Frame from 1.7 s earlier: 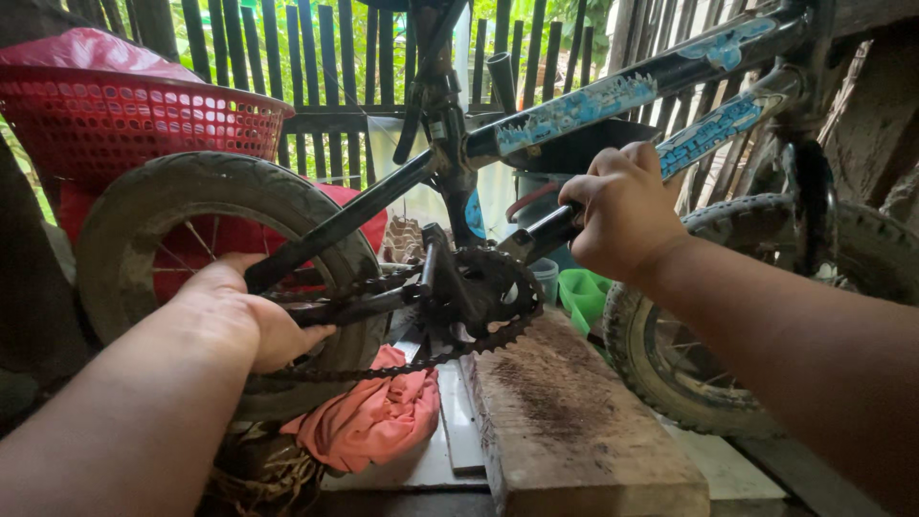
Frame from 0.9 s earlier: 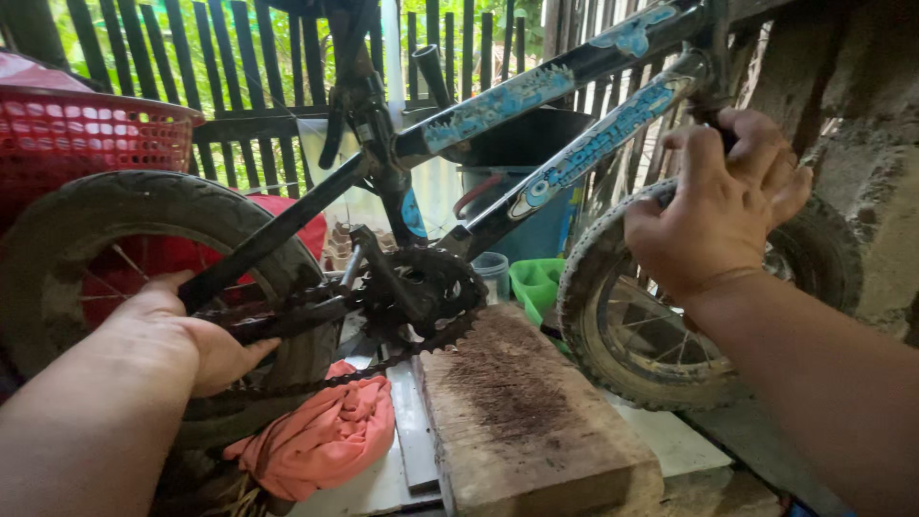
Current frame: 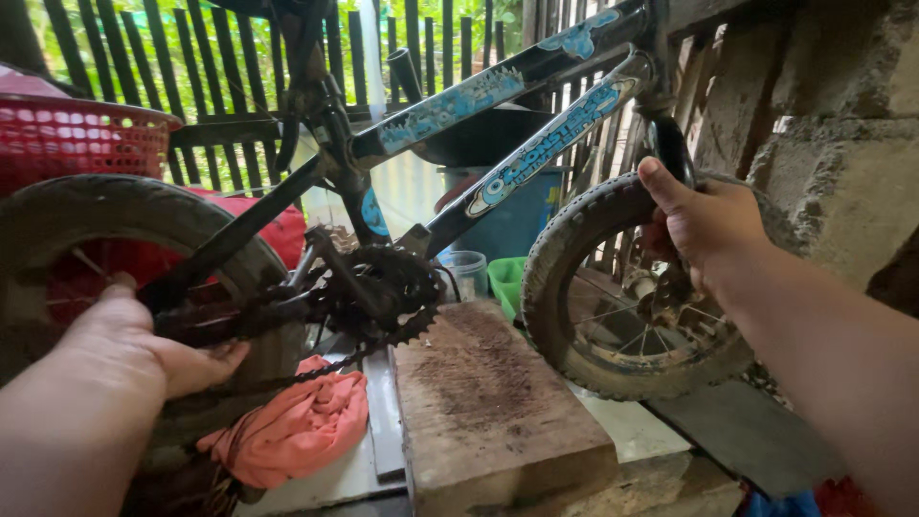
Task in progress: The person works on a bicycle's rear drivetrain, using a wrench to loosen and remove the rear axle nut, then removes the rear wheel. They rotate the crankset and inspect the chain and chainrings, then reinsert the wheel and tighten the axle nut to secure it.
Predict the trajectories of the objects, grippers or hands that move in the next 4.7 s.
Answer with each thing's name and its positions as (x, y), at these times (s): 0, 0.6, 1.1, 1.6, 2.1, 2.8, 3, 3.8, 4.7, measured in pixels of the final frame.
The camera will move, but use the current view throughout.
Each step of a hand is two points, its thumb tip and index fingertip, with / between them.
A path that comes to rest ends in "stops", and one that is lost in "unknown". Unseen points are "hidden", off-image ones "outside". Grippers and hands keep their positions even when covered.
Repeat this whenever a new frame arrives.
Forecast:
small black and blue bicycle: (388, 261) (379, 259) (375, 254) (375, 259) (362, 246) (361, 248) (357, 246) (361, 241) (362, 233)
thick wooden block: (488, 398) (488, 398) (488, 398) (487, 393) (486, 388) (526, 390) (525, 384) (532, 383) (526, 390)
left hand: (226, 286)/(249, 298) (428, 369)/(423, 367) (441, 397)/(412, 408) (469, 432)/(417, 407) (478, 426)/(422, 394) (538, 436)/(438, 407) (550, 437)/(441, 407) (536, 434)/(503, 425) (489, 386)/(473, 385)
right hand: (647, 163)/(660, 202) (636, 160)/(650, 200) (632, 195)/(649, 215) (646, 202)/(651, 207) (623, 158)/(629, 172) (624, 168)/(635, 176) (623, 173)/(632, 182) (624, 172)/(635, 181) (621, 180)/(633, 188)

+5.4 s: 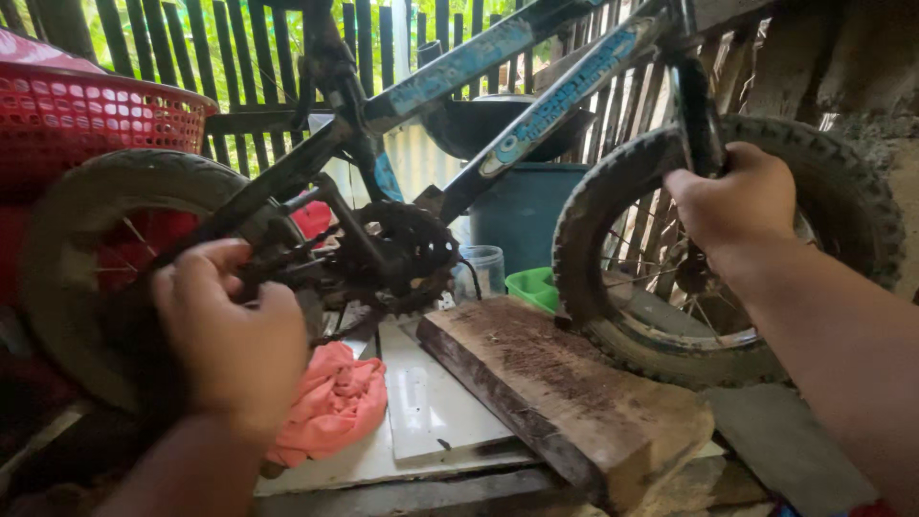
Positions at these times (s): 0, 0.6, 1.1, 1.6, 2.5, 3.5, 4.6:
small black and blue bicycle: (402, 221) (404, 231) (381, 227) (367, 206) (396, 223) (405, 225) (397, 229)
left hand: (267, 285)/(245, 250) (304, 190)/(290, 182) (275, 183)/(261, 168) (262, 159)/(242, 138) (296, 184)/(278, 174) (308, 68)/(320, 71) (293, 55)/(305, 57)
right hand: (678, 183)/(686, 188) (684, 207)/(710, 205) (648, 200)/(666, 196) (641, 191)/(653, 187) (683, 193)/(694, 190) (693, 194)/(703, 192) (693, 201)/(701, 197)

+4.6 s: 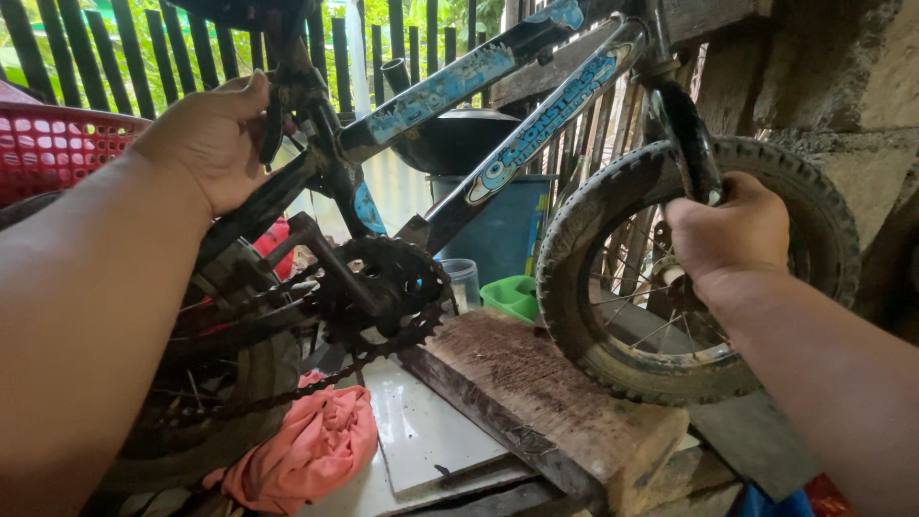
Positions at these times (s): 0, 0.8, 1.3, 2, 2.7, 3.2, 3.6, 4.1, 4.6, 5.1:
left hand: (264, 77)/(276, 78) (293, 143)/(260, 114) (245, 211)/(234, 203) (340, 291)/(328, 270) (368, 344)/(309, 283) (291, 310)/(274, 262) (252, 212)/(210, 167) (288, 200)/(250, 206) (290, 200)/(261, 198) (292, 204)/(264, 200)
right hand: (680, 209)/(685, 205) (681, 209)/(690, 210) (681, 208)/(688, 208) (685, 211)/(693, 199) (690, 207)/(701, 190) (669, 196)/(675, 206) (665, 195)/(672, 206) (666, 193)/(673, 212) (642, 183)/(648, 191) (641, 192)/(648, 205)

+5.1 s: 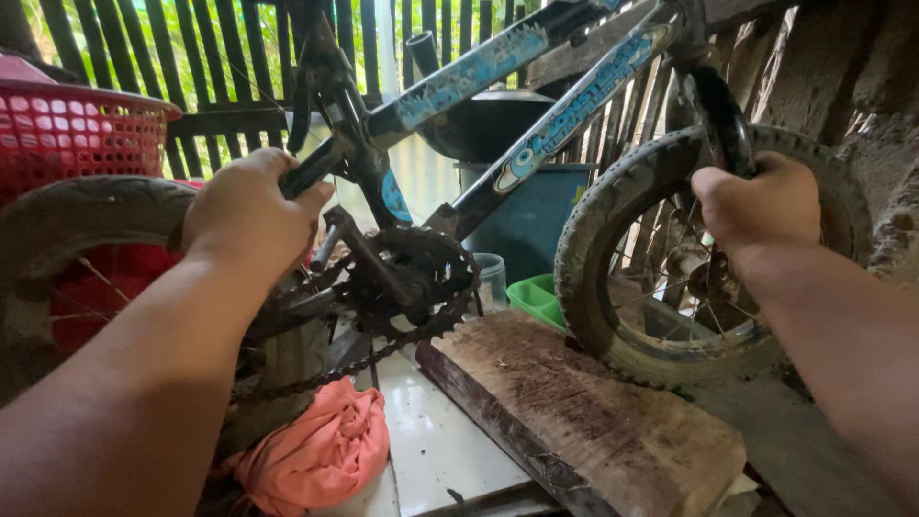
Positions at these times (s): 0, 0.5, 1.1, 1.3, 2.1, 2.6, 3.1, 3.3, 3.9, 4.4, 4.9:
small black and blue bicycle: (416, 243) (417, 252) (417, 245) (419, 240) (425, 238) (423, 240) (424, 237) (425, 236) (420, 248) (435, 235) (439, 239)
left hand: (326, 187)/(298, 181) (318, 193)/(293, 175) (321, 187)/(296, 165) (323, 184)/(299, 166) (329, 185)/(306, 174) (313, 198)/(297, 165) (295, 208)/(285, 161) (292, 213)/(285, 165) (275, 240)/(256, 186) (219, 312)/(193, 256) (247, 357)/(240, 344)
right hand: (709, 185)/(716, 199) (720, 194)/(735, 188) (716, 184)/(717, 187) (714, 178)/(713, 173) (715, 178)/(719, 171) (718, 186)/(758, 165) (712, 199)/(755, 139) (683, 169)/(710, 118) (520, 172)/(536, 103) (514, 223)/(493, 173) (496, 238)/(483, 191)

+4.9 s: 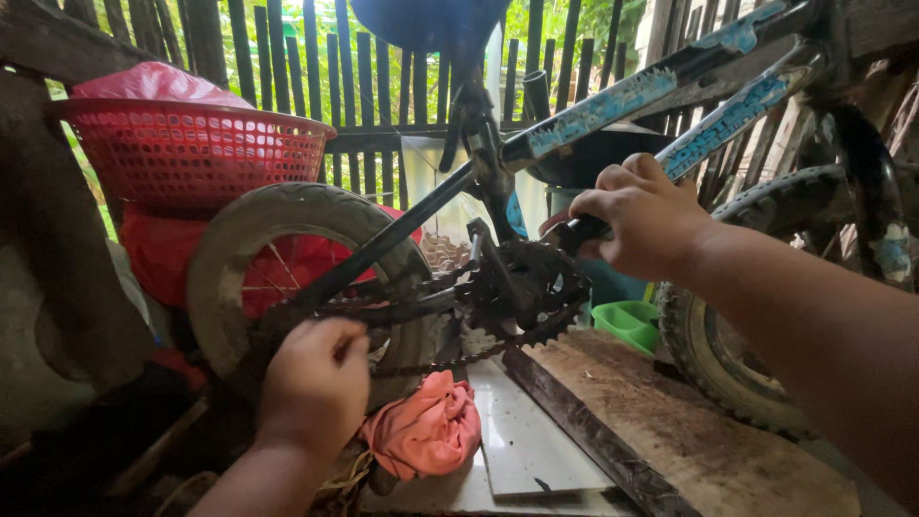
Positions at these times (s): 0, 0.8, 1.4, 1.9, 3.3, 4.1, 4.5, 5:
salmon-orange cloth: (424, 427) (424, 427) (424, 427) (424, 427) (424, 427) (435, 424) (474, 400) (473, 431)
left hand: (362, 340)/(357, 329) (450, 259)/(449, 249) (477, 363)/(473, 382) (440, 359)/(450, 373) (406, 308)/(407, 308) (418, 442)/(386, 429) (521, 412)/(520, 416) (530, 440)/(519, 444)

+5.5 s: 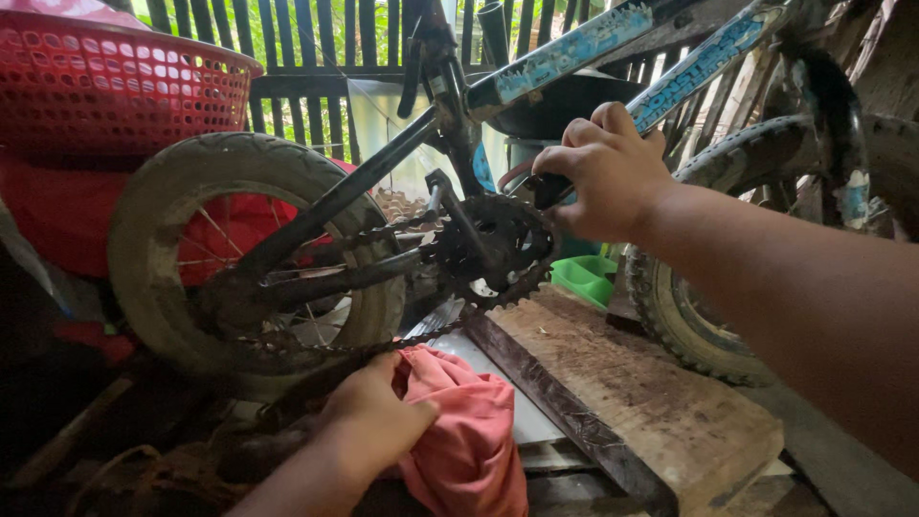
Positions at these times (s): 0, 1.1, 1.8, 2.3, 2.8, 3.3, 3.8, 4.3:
salmon-orange cloth: (457, 428) (491, 400) (527, 435) (517, 433) (440, 428) (91, 392) (80, 456) (41, 487)
left hand: (431, 406)/(412, 364) (478, 355)/(481, 340) (511, 417)/(522, 396) (492, 443)/(475, 409) (406, 381)/(419, 365) (49, 328)/outside (138, 431)/(91, 419) (314, 359)/(292, 315)

